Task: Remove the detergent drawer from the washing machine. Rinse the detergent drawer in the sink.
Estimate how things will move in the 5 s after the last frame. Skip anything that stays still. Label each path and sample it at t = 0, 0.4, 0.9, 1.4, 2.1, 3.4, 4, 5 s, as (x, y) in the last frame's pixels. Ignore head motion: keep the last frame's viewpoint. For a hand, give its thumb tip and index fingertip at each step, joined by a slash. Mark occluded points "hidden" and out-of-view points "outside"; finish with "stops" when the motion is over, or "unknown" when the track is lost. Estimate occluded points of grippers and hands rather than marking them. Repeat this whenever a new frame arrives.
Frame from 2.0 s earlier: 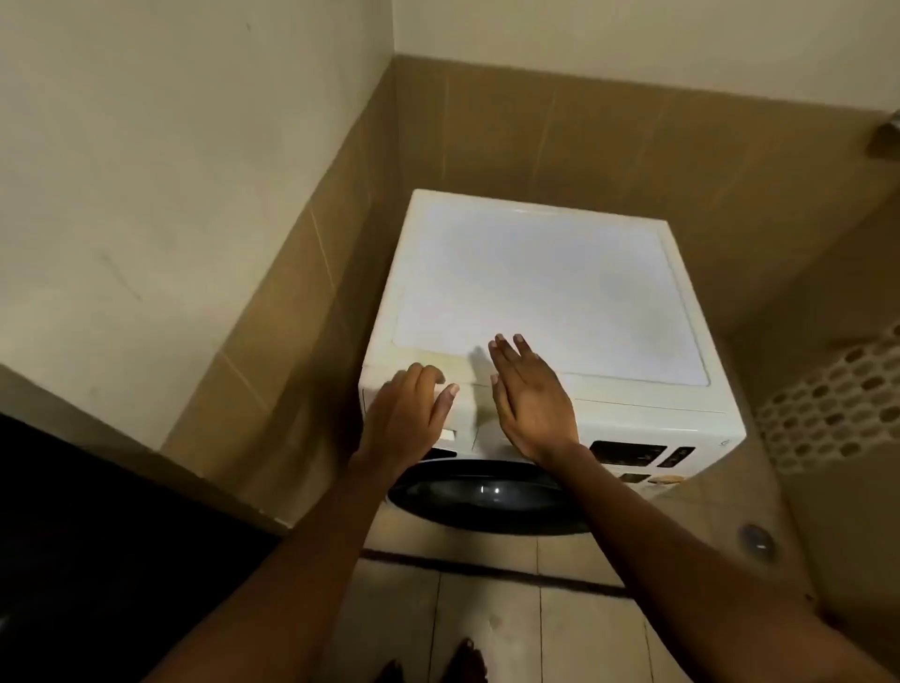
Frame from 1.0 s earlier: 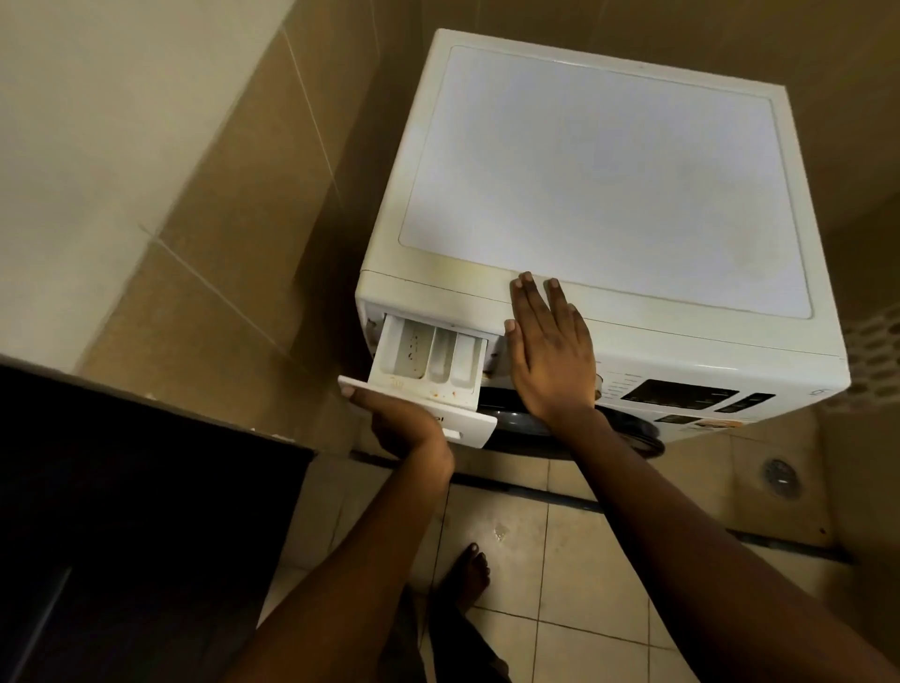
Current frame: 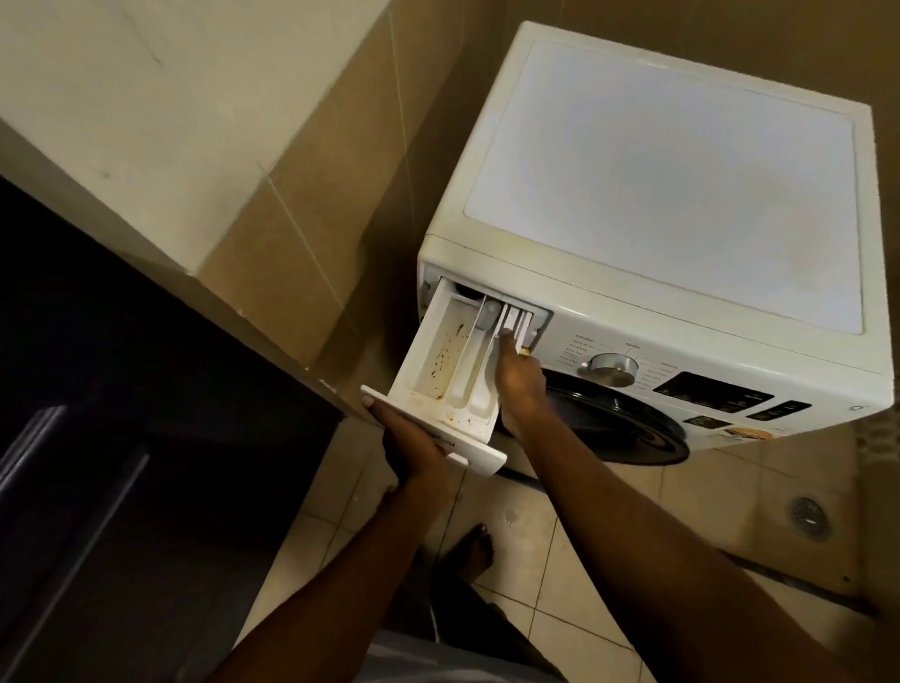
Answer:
white detergent drawer: (453, 370) (429, 408) (506, 507) (788, 670) outside outside outside outside
left hand: (372, 396)/(410, 387) (317, 391)/(368, 387) (442, 377)/(475, 407) (810, 508)/(761, 534) outside outside outside outside
right hand: (508, 327)/(493, 357) (483, 400)/(472, 403) (642, 501)/(620, 508) outside outside outside outside outside

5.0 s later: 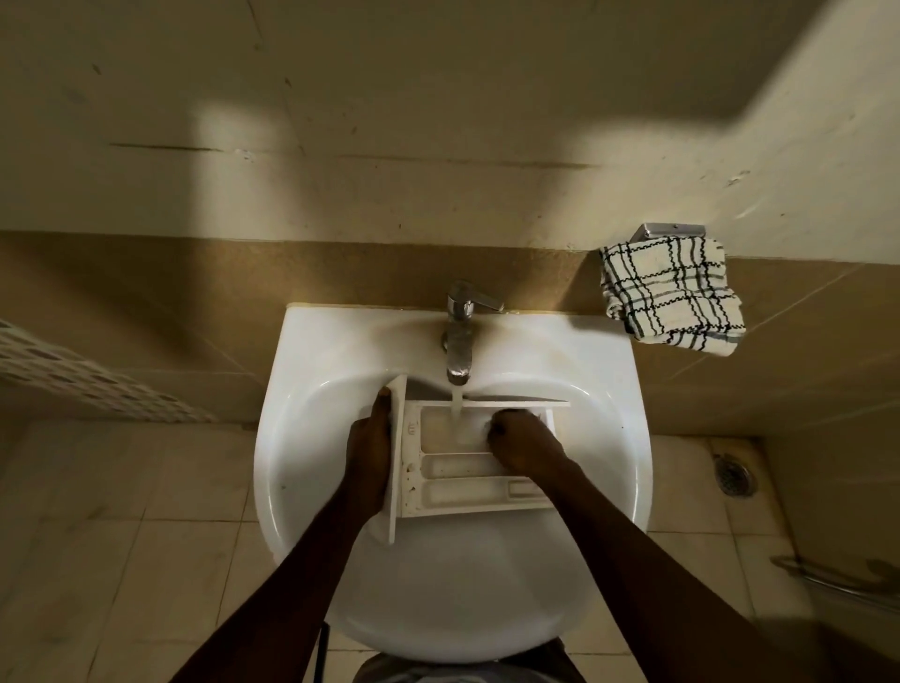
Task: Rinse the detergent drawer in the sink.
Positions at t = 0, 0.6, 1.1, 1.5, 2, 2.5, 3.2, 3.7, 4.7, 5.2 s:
white detergent drawer: (471, 456) (468, 459) (473, 458) (472, 459) (474, 458) (477, 459) (476, 457) (474, 460) (517, 455) (520, 457)
left hand: (383, 393)/(414, 425) (382, 393)/(411, 424) (381, 393)/(412, 423) (381, 393)/(412, 421) (382, 393)/(413, 422) (381, 395)/(413, 422) (382, 394)/(413, 422) (387, 391)/(419, 413) (417, 398)/(446, 411) (416, 397)/(446, 413)
right hand: (493, 431)/(492, 439) (452, 426)/(455, 430) (472, 417)/(465, 426) (473, 436)/(476, 397) (420, 434)/(420, 398) (424, 429)/(432, 395) (408, 436)/(413, 398) (520, 413)/(516, 399) (435, 441)/(443, 396) (438, 441)/(443, 395)

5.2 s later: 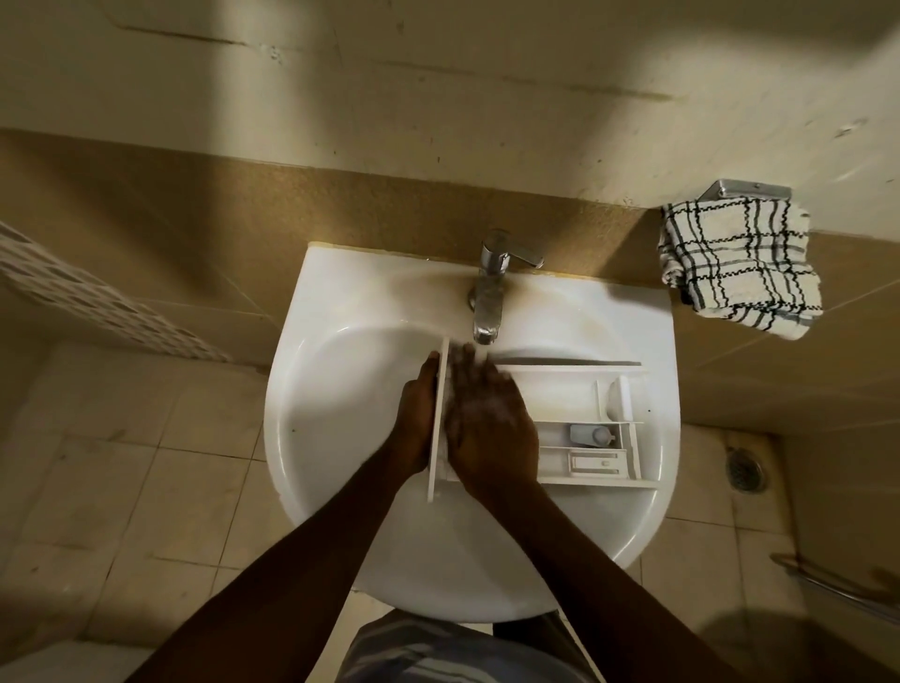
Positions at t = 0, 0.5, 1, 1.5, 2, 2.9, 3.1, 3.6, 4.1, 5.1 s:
white detergent drawer: (539, 427) (539, 429) (540, 427) (539, 425) (538, 424) (480, 406) stops
left hand: (436, 354)/(465, 374) (437, 355)/(466, 379) (437, 356)/(467, 381) (437, 357)/(466, 379) (436, 359)/(465, 380) (395, 332)/(420, 352) (394, 338)/(418, 351) (391, 341)/(416, 362) (391, 335)/(416, 353) (392, 335)/(415, 350)
right hand: (456, 402)/(466, 355) (460, 400)/(472, 351) (458, 403)/(473, 356) (457, 393)/(473, 348) (453, 396)/(474, 348) (480, 403)/(455, 353) (564, 400)/(558, 364) (550, 410)/(541, 362) (537, 398)/(526, 356) (505, 393)/(491, 353)

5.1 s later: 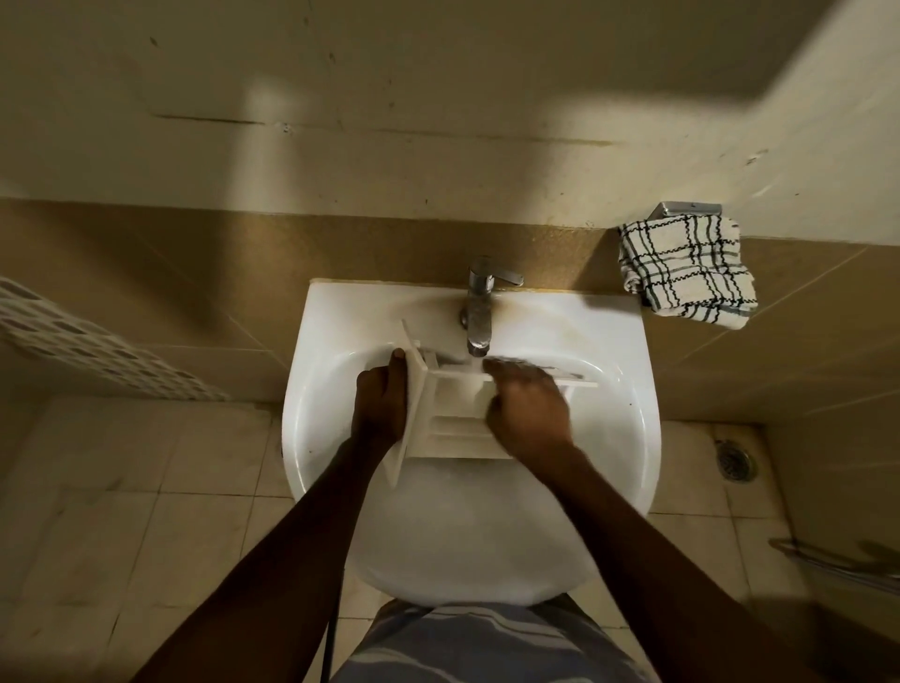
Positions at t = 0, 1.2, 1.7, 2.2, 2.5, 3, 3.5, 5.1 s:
white detergent drawer: (480, 414) (481, 431) (475, 438) stops
left hand: (395, 355)/(418, 367) (398, 388)/(434, 397) (398, 404)/(420, 407) (400, 409)/(415, 404) (400, 409)/(408, 402) (394, 410)/(407, 407) (392, 411)/(408, 409) (402, 405)/(410, 406)
right hand: (501, 398)/(485, 364) (554, 412)/(574, 398) (452, 406)/(460, 391) (484, 415)/(493, 388) (477, 394)/(471, 392) (439, 432)/(446, 403) (451, 400)/(457, 403) (455, 392)/(467, 386)

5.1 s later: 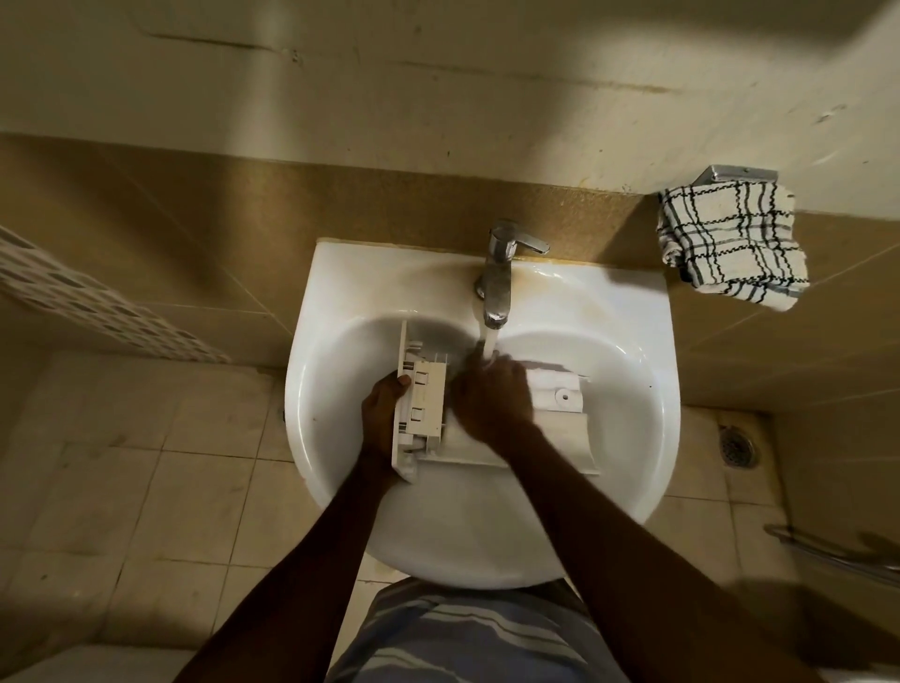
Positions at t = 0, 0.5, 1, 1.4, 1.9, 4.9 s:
white detergent drawer: (488, 415) (486, 415) (485, 414) (491, 415) (525, 411) (521, 408)
right hand: (466, 365)/(478, 360) (485, 372)/(498, 367) (491, 372)/(500, 364) (554, 366)/(561, 363) (585, 352)/(595, 348) (502, 376)/(513, 356)

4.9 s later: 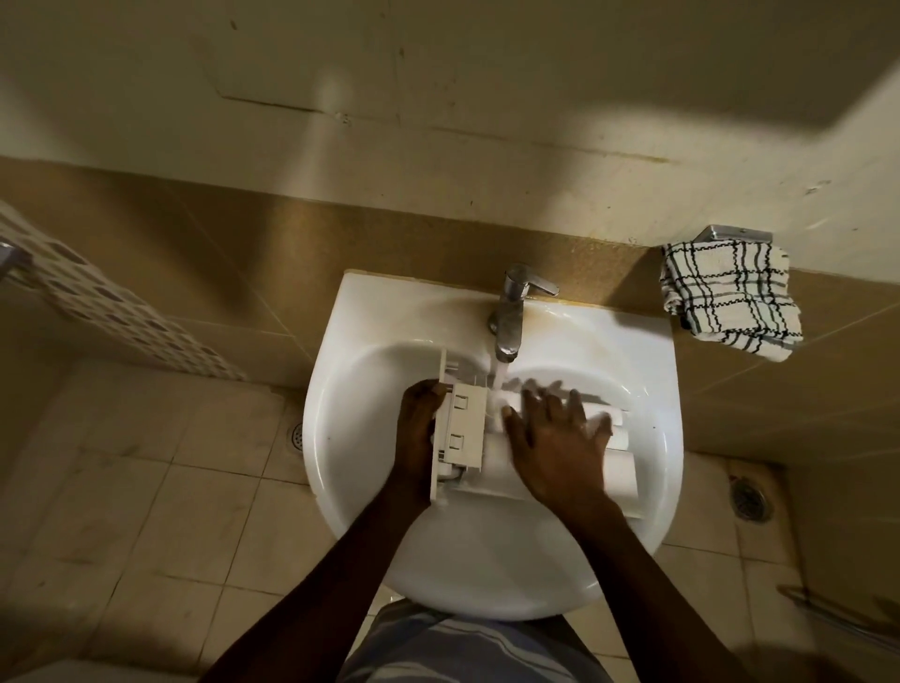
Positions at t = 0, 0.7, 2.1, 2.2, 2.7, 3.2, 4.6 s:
white detergent drawer: (527, 441) (470, 425) (505, 431) (506, 430) (500, 425) (509, 420) (509, 419)
left hand: (446, 381)/(453, 393) (420, 373)/(428, 362) (488, 398)/(464, 400) (501, 390)/(478, 394) (496, 381)/(486, 379) (476, 396)/(476, 379) (491, 386)/(485, 380)
right hand: (510, 408)/(522, 390) (578, 394)/(558, 380) (591, 363)/(561, 388) (591, 357)/(561, 385) (589, 348)/(562, 382) (593, 342)/(566, 383) (598, 345)/(569, 371)

